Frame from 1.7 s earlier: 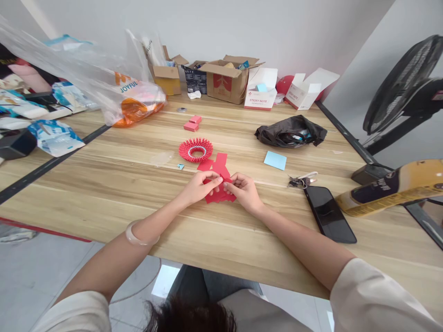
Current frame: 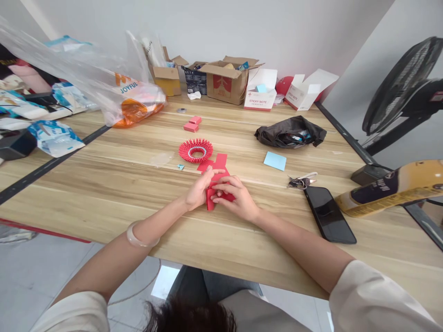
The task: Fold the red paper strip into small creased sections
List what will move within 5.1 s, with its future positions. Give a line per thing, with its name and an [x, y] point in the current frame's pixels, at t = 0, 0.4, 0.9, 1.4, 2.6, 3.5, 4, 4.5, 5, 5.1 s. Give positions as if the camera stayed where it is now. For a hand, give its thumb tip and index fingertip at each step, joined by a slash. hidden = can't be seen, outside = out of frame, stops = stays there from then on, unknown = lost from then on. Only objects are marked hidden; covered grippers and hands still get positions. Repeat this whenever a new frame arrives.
small red paper strip: [216, 192] [217, 195] [222, 191] [231, 182] [238, 178] [220, 185] [224, 182] stops
left hand: [211, 165]/[227, 174] [215, 167]/[229, 176] [214, 167]/[230, 177] [208, 162]/[216, 170] [216, 174]/[212, 173] [223, 188]/[218, 183] [224, 184]/[221, 181] stops
right hand: [215, 200]/[211, 192] [215, 200]/[216, 200] [221, 193]/[223, 196] [232, 177]/[236, 180] [247, 168]/[241, 172] [223, 190]/[222, 183] [227, 181]/[229, 180] [227, 181]/[226, 180] [227, 181]/[225, 185] [227, 181]/[226, 186]

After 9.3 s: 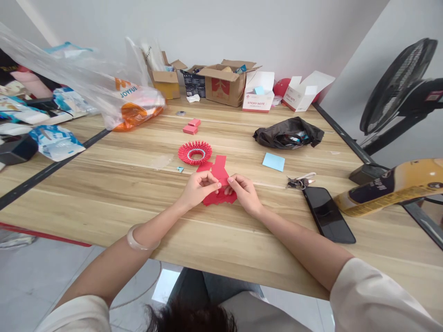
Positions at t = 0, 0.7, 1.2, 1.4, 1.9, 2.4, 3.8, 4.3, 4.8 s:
right hand: [229, 178]/[227, 188] [226, 181]/[227, 191] [226, 180]/[227, 189] [228, 178]/[227, 187] [224, 183]/[226, 186] stops

